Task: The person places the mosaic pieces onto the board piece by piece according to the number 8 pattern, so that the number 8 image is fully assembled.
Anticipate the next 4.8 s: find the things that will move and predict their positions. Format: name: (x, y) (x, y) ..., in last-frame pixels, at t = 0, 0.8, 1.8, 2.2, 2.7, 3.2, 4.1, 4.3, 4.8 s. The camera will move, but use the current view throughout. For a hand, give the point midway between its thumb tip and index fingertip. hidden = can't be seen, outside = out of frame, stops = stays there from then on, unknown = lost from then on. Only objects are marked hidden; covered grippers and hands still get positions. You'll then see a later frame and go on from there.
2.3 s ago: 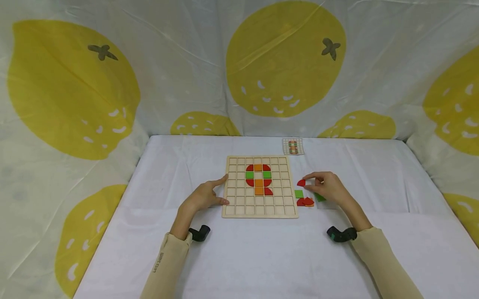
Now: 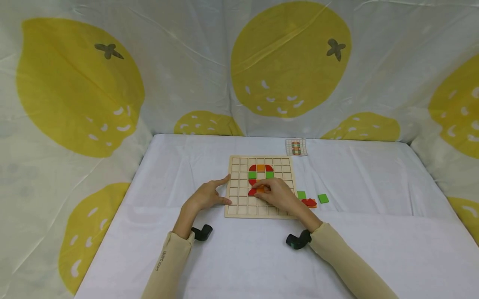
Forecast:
green square tile: (302, 194) hidden (302, 194) (303, 191) (305, 192) (293, 192) (273, 199) stops
right hand: (248, 192) (273, 188) (298, 195) (299, 193) (303, 193) (291, 193) (271, 201) stops

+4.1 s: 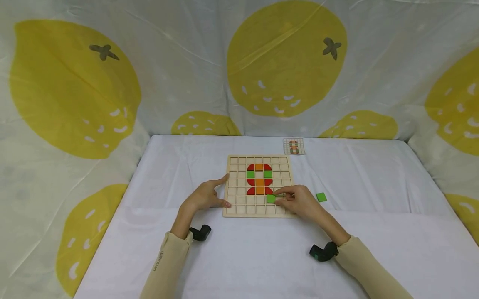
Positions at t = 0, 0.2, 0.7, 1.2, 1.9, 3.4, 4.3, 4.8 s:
red quarter-circle tile: (310, 201) (310, 201) (310, 201) (310, 201) (310, 199) (278, 205) (272, 208) (270, 208)
right hand: (269, 200) (268, 200) (271, 200) (305, 196) (309, 202) (275, 208) (268, 209) (266, 209)

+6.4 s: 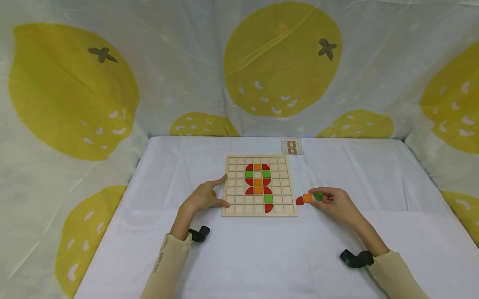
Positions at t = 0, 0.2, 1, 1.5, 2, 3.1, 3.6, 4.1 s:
orange square tile: (307, 198) (307, 198) (282, 200) (262, 208) stops
right hand: (306, 200) (307, 200) (281, 203) (260, 210) (256, 210) (289, 199) (299, 202) (296, 201)

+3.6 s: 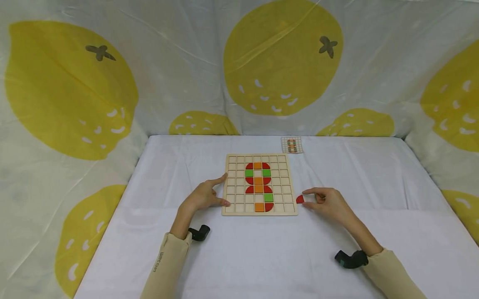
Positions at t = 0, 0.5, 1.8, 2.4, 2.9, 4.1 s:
green square tile: hidden hidden (318, 194) (296, 192) (263, 198) (249, 198)
right hand: (299, 201) (296, 200) (317, 196) (294, 195) (260, 200) (246, 199)

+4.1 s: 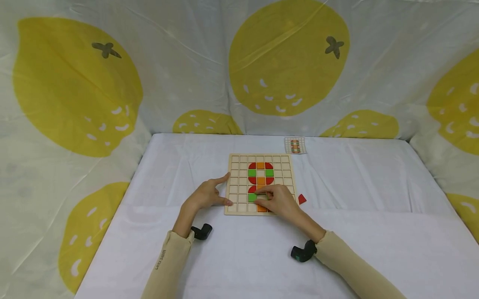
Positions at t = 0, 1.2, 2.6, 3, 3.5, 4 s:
red quarter-circle tile: (302, 199) (303, 199) (263, 208) (254, 208) stops
right hand: (249, 199) (301, 202) (260, 211) (250, 211) stops

